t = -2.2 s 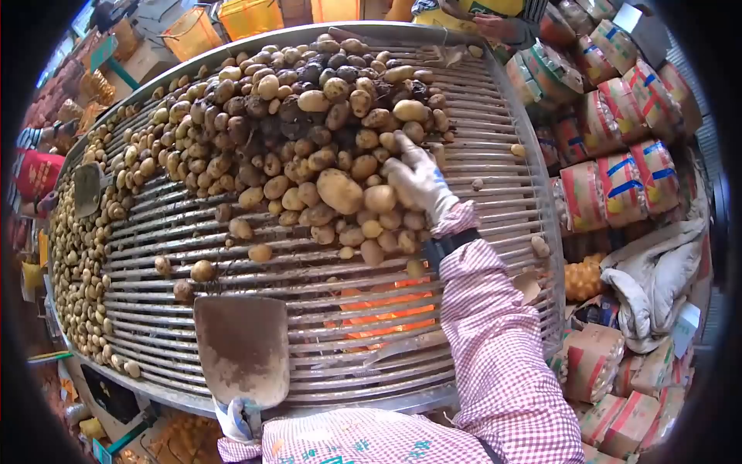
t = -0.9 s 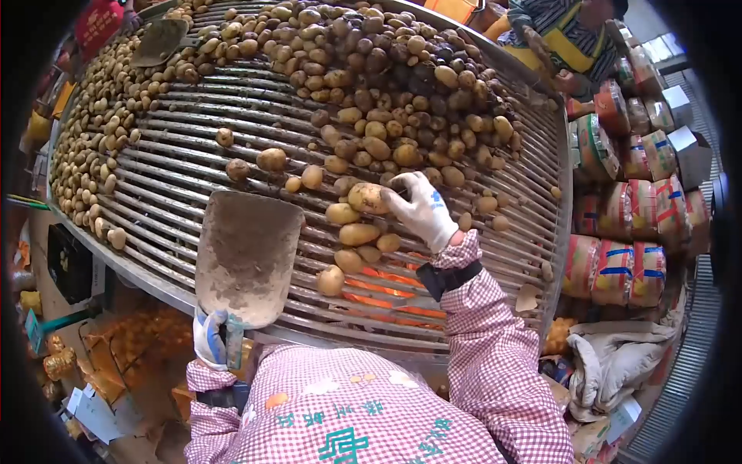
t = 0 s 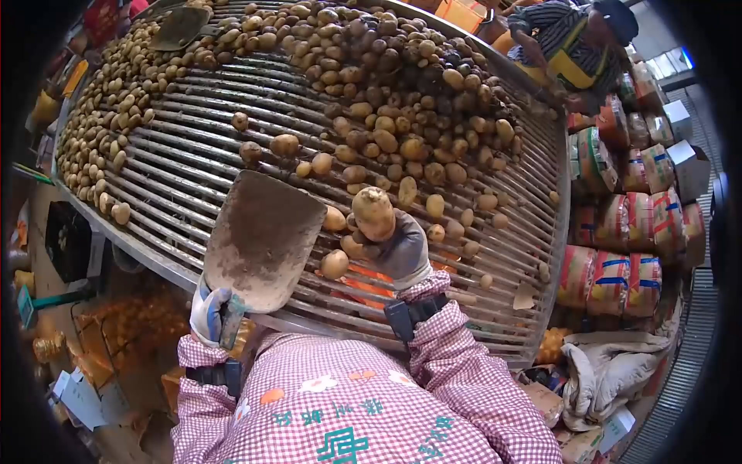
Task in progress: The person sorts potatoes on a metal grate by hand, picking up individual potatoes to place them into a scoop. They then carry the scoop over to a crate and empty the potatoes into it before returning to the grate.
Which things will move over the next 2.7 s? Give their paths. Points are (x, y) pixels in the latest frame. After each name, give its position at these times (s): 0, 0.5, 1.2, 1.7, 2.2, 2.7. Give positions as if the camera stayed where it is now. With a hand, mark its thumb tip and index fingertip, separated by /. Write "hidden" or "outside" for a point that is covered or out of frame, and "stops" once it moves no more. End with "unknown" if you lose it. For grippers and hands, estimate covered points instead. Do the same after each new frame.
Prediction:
metal scoop: (262, 241) (264, 239) (261, 237) (345, 332) hidden hidden
large oval potato: (373, 212) (240, 273) (260, 234) (347, 330) hidden hidden
small yellowish potato: (333, 218) (333, 218) (285, 257) (324, 354) hidden hidden
left hand: (224, 291)/(223, 262) (225, 292)/(227, 262) (226, 288)/(231, 262) (345, 286)/(376, 229) unknown
right hand: (397, 212)/(369, 202) (351, 210)/(351, 184) (344, 274)/(369, 234) (439, 398)/(456, 389) unknown

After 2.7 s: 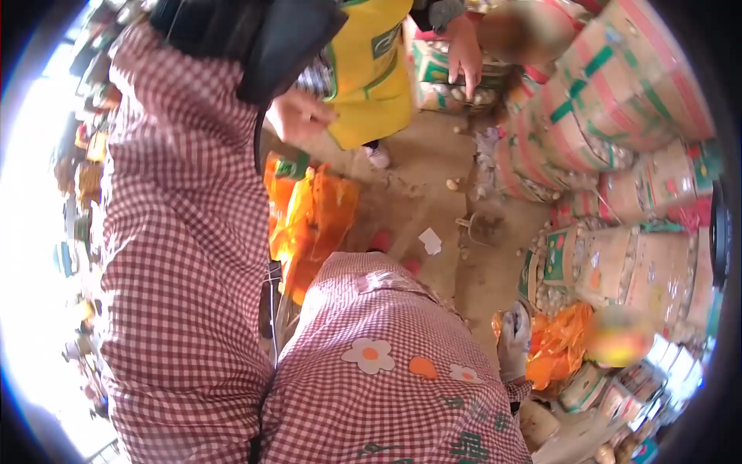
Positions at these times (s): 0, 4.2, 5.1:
right hand: (509, 318)/(517, 306) (448, 387)/(448, 380) (446, 382)/(445, 375)

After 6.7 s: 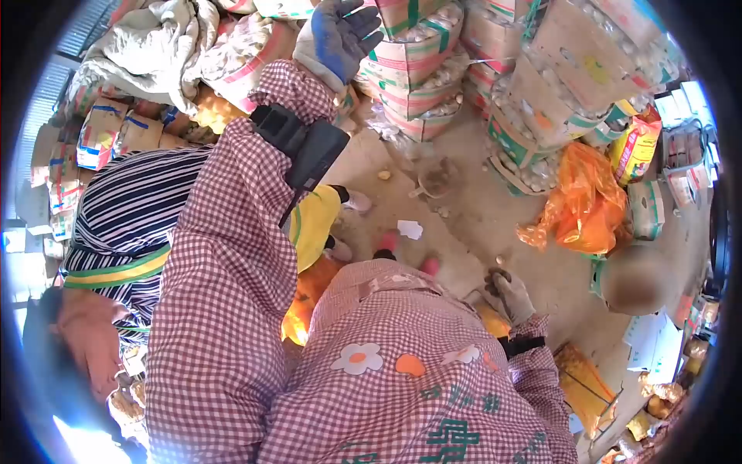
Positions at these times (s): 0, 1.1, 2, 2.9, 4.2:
left hand: (332, 3)/(358, 5) (335, 4)/(366, 2) (480, 61)/(481, 33) outside (419, 8)/(427, 5)
right hand: (496, 274)/(489, 270) (501, 315)/(495, 313) (502, 311)/(496, 308) (499, 312)/(494, 309) (499, 295)/(493, 292)

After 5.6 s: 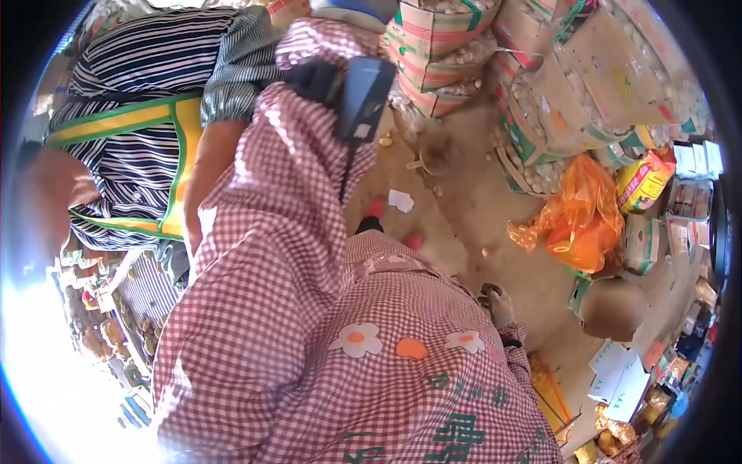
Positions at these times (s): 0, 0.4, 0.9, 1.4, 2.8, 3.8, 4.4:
oblong golden potato: hidden hidden hidden hidden (220, 397) (269, 445) (323, 438)
left hand: outside (546, 27)/(553, 36) (606, 121)/(617, 129) (590, 201)/(593, 213) (495, 399)/(489, 396) (465, 406)/(458, 401) (466, 413)/(455, 410)
right hand: (490, 291)/(484, 285) (504, 284)/(494, 282) (496, 318)/(481, 311) (460, 319)/(464, 313) (225, 392)/(222, 396) (253, 448)/(281, 453) (312, 449)/(337, 445)

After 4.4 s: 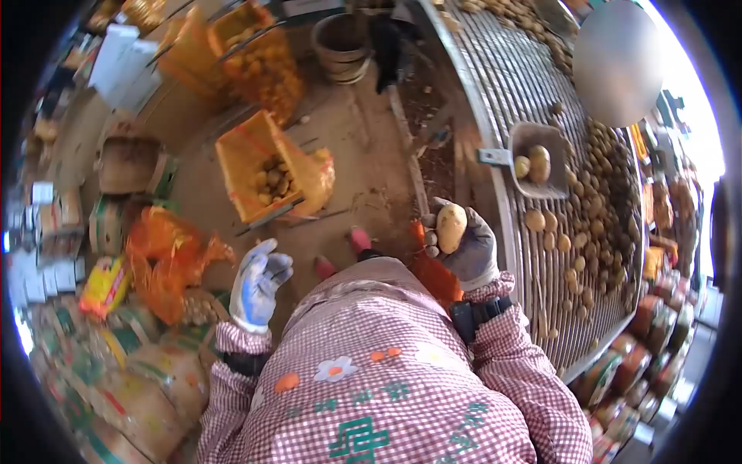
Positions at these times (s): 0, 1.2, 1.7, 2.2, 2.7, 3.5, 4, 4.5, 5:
oblong golden potato: (451, 227) (251, 265) (395, 114) (502, 31) (534, 60) (570, 102) (532, 158) (543, 117) (511, 86)
round tan potato: (534, 220) (534, 220) (534, 220) (534, 220) (534, 220) (534, 220) (559, 210) (557, 123) (525, 87)
left hand: (257, 259)/(272, 244) (229, 245)/(252, 225) (394, 70)/(417, 70) outside/(512, 8) outside (580, 83)/(585, 90) (553, 146)/(548, 160) (560, 106)/(557, 120) outside
right hand: (476, 207)/(438, 200) (500, 231)/(503, 212) (499, 232)/(510, 226) (503, 228)/(514, 220) (498, 234)/(512, 221) (527, 233)/(548, 229) (565, 210)/(561, 210) (549, 211)/(550, 211) (535, 187)/(524, 186)

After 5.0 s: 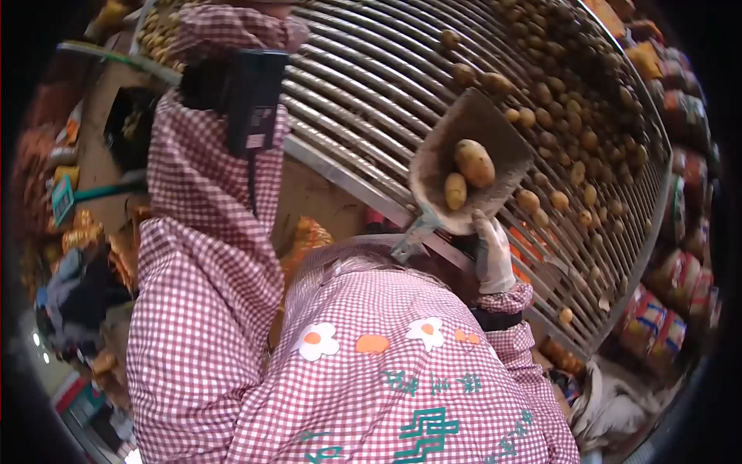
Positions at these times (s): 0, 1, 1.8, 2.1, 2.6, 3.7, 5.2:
metal scoop: (470, 160) (359, 97) (278, 69) (254, 61) (166, 106) (84, 289) (278, 43)
large oval potato: (474, 162) (364, 98) (284, 66) (260, 58) (171, 103) (84, 287) hidden
small yellowish potato: (456, 191) (354, 134) (272, 98) (249, 90) (172, 129) (97, 288) hidden
oblong golden potato: (351, 187) (243, 190) (141, 192) (138, 232) hidden hidden hidden
round tan potato: (372, 145) (246, 149) (144, 169) (132, 218) hidden hidden hidden
left hand: outside (215, 154)/(240, 128) (128, 182)/(136, 163) (118, 232)/(127, 217) (145, 176)/(166, 168) (98, 293)/(99, 291) (247, 101)/(249, 107)
right hand: (480, 216)/(471, 206) (385, 142)/(373, 138) (279, 95)/(283, 99) (254, 85)/(257, 93) (174, 113)/(179, 116) (253, 118)/(236, 91) (605, 150)/(623, 167)

